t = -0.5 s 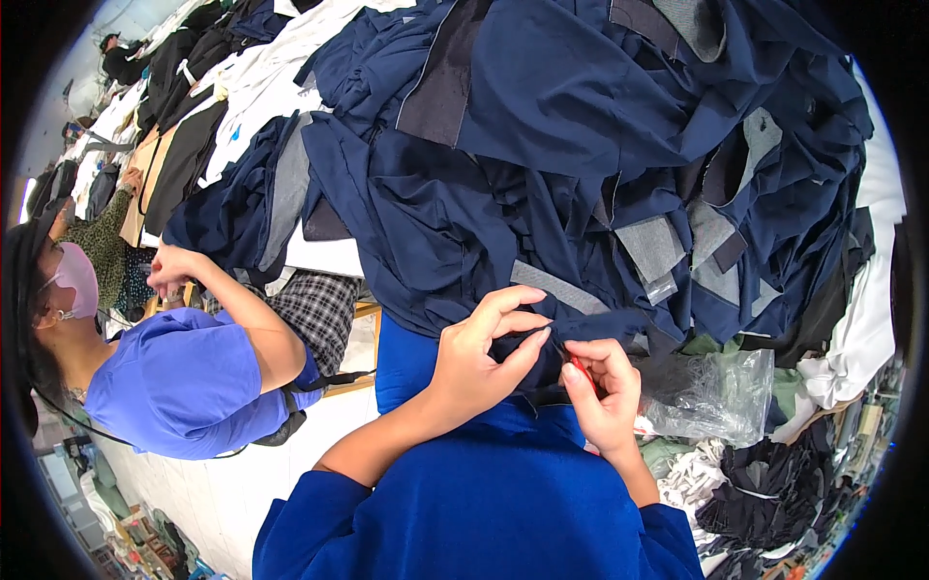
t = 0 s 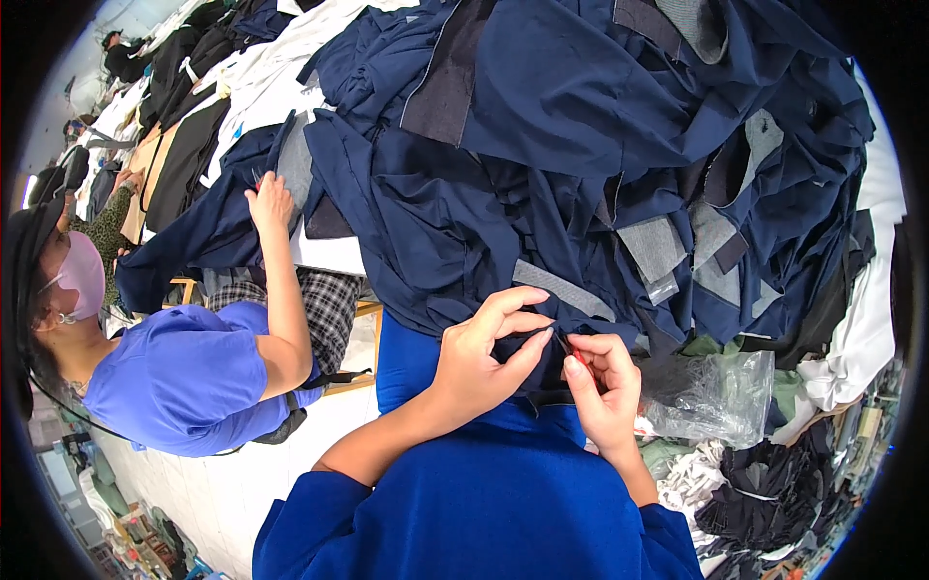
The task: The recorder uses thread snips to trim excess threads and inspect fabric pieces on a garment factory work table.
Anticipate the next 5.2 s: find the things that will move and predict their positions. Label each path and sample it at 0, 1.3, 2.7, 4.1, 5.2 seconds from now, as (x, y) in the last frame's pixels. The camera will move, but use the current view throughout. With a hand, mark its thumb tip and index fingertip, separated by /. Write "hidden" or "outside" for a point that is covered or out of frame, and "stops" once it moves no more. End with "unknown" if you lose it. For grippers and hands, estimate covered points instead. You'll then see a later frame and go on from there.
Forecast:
red thread snips: (581, 360) (616, 376) hidden (612, 357) (584, 349)
navy fabric garment piece: (443, 261) (447, 264) (496, 303) (485, 286) (482, 288)
left hand: (543, 337)/(538, 296) (557, 354)/(553, 305) (500, 354)/(503, 346) (558, 332)/(550, 309) (548, 336)/(556, 324)
right hand: (567, 361)/(573, 345) (583, 350)/(591, 338) (710, 384)/(679, 387) (581, 339)/(584, 338) (580, 351)/(573, 347)

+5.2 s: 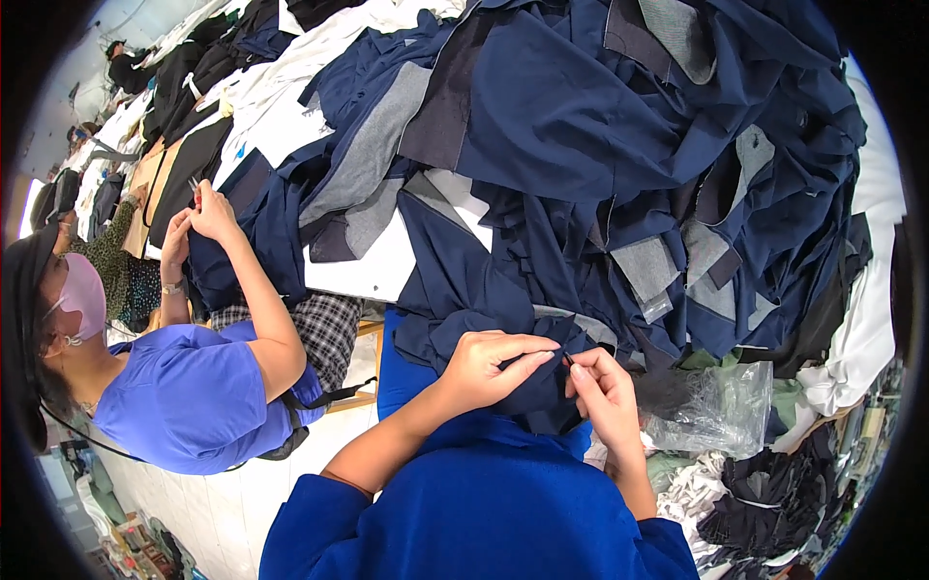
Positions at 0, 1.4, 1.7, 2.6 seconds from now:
red thread snips: (578, 368) (588, 389) stops
right hand: (574, 370)/(567, 366) (562, 389)/(577, 361) stops

